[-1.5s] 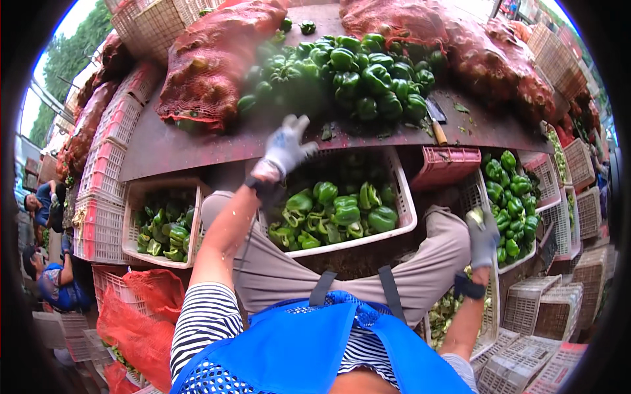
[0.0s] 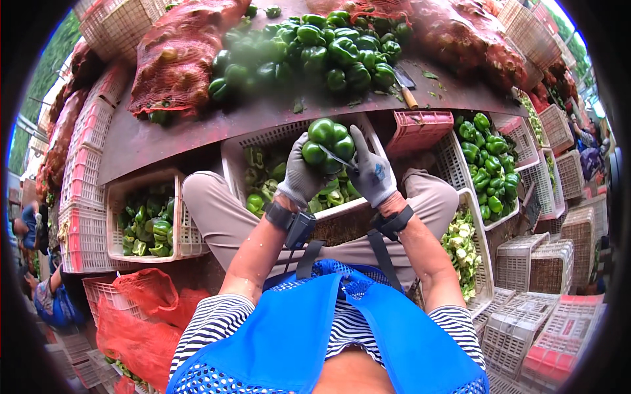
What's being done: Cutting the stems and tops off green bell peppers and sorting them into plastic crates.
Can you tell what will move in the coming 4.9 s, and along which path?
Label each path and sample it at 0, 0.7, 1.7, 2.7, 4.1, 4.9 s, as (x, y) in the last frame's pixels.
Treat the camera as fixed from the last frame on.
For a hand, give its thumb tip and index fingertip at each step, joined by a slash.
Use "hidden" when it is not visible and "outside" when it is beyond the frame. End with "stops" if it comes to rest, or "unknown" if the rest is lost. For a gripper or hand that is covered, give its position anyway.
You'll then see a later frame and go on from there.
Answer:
curved knife with wooden handle: (340, 160) hidden (340, 172) hidden (408, 138) (333, 170)
green bell pepper: (327, 145) (327, 154) (324, 165) (320, 165) (349, 139) (318, 149)
pale pepper core with stem: hidden hidden hidden hidden (331, 125) (312, 136)
left hand: (308, 132)/(331, 130) (310, 143)/(327, 139) (310, 150)/(323, 151) (318, 178)/(315, 159) (322, 142)/(323, 126) (300, 146)/(300, 131)
right hand: (354, 163)/(358, 125) (336, 160)/(343, 129) (334, 176)/(336, 136) (332, 172)/(332, 155) (389, 143)/(388, 133) (333, 173)/(351, 146)

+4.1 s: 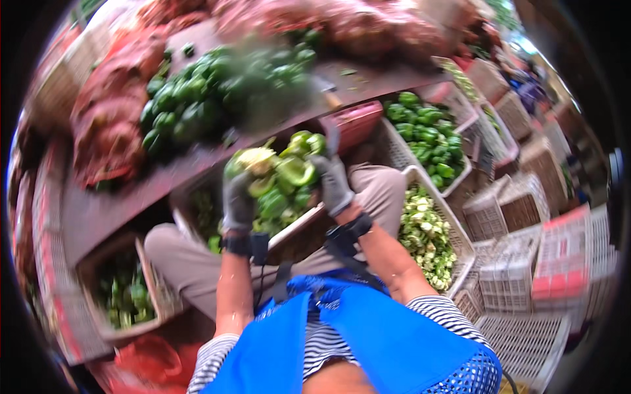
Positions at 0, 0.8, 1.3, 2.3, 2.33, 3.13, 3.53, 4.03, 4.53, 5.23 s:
curved knife with wooden handle: (330, 148) (271, 201) (271, 205) hidden hidden (299, 173) (313, 172) hidden hidden (373, 138)
green bell pepper: (276, 167) (252, 186) (253, 189) (251, 185) (251, 186) (263, 203) (268, 197) (218, 198) (171, 192) hidden
pale pepper core with stem: (256, 160) (243, 175) (247, 178) (265, 179) (265, 180) (281, 192) (291, 190) (348, 163) hidden hidden
left hand: (254, 179)/(249, 163) (236, 188)/(232, 173) (243, 194)/(231, 173) (256, 194)/(240, 176) (258, 194)/(241, 176) (254, 199)/(261, 186) (264, 186)/(271, 171) (198, 193)/(217, 174) (153, 199)/(150, 177) (130, 259)/(124, 252)
right hand: (315, 159)/(311, 149) (272, 205)/(279, 174) (273, 211)/(281, 179) (268, 193)/(271, 159) (266, 195)/(267, 161) (288, 187)/(278, 189) (297, 189)/(288, 187) (345, 174)/(353, 153) (443, 224)/(450, 219) (361, 152)/(363, 141)

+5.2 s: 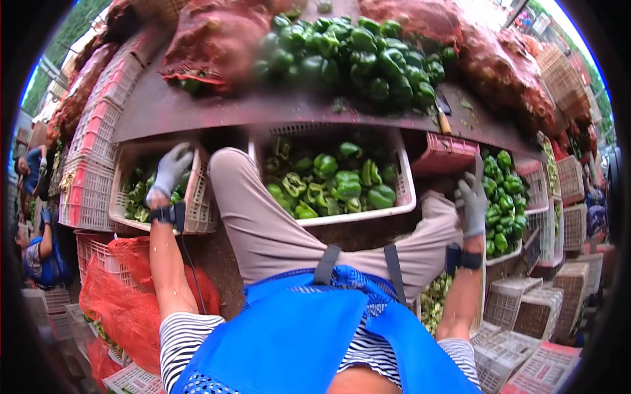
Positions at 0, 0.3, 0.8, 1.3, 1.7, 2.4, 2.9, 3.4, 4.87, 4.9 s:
curved knife with wooden handle: (476, 177) (451, 183) (412, 188) (410, 186) (410, 186) (409, 188) (402, 180) (398, 185) (421, 165) (425, 159)
cored green bell pepper: (371, 173) (371, 173) (371, 173) (371, 173) (371, 173) (377, 168) (374, 157) (152, 131) hidden hidden
left hand: (189, 155)/(186, 145) (274, 108)/(277, 101) (334, 158)/(334, 149) (362, 209)/(369, 205) (368, 208)/(374, 205) (368, 169)/(370, 167) (362, 154)/(363, 157) (156, 140)/(158, 131) (317, 77)/(317, 54) (312, 74)/(311, 51)
right hand: (461, 183)/(465, 174) (449, 170)/(444, 169) (407, 185)/(403, 181) (401, 186)/(398, 182) (401, 187)/(398, 183) (400, 187)/(398, 185) (391, 181)/(390, 177) (392, 178)/(391, 173) (408, 173)/(409, 167) (411, 167)/(413, 161)

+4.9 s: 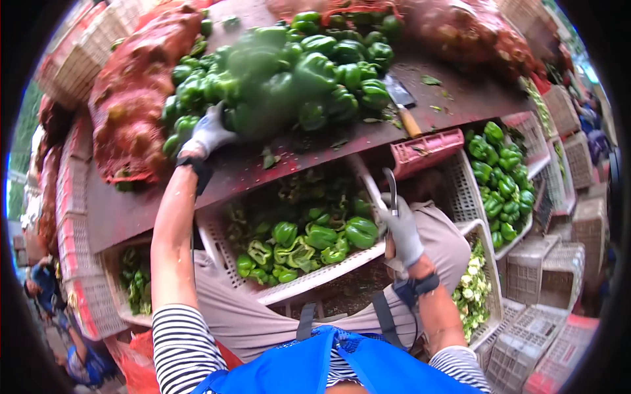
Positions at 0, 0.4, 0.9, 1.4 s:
curved knife with wooden handle: (392, 204) (397, 119) (390, 129) (390, 129)
cleaver with wooden handle: (401, 103) (401, 103) (409, 102) (439, 104)
large whole green bell pepper: (242, 120) (252, 146) (265, 160) (297, 200)
left hand: (234, 130)/(224, 101) (250, 152)/(236, 130) (249, 161)/(267, 149) (281, 201)/(299, 189)
right hand: (380, 211)/(382, 197) (388, 127)/(393, 120) (407, 121)/(414, 105) (451, 115)/(452, 102)

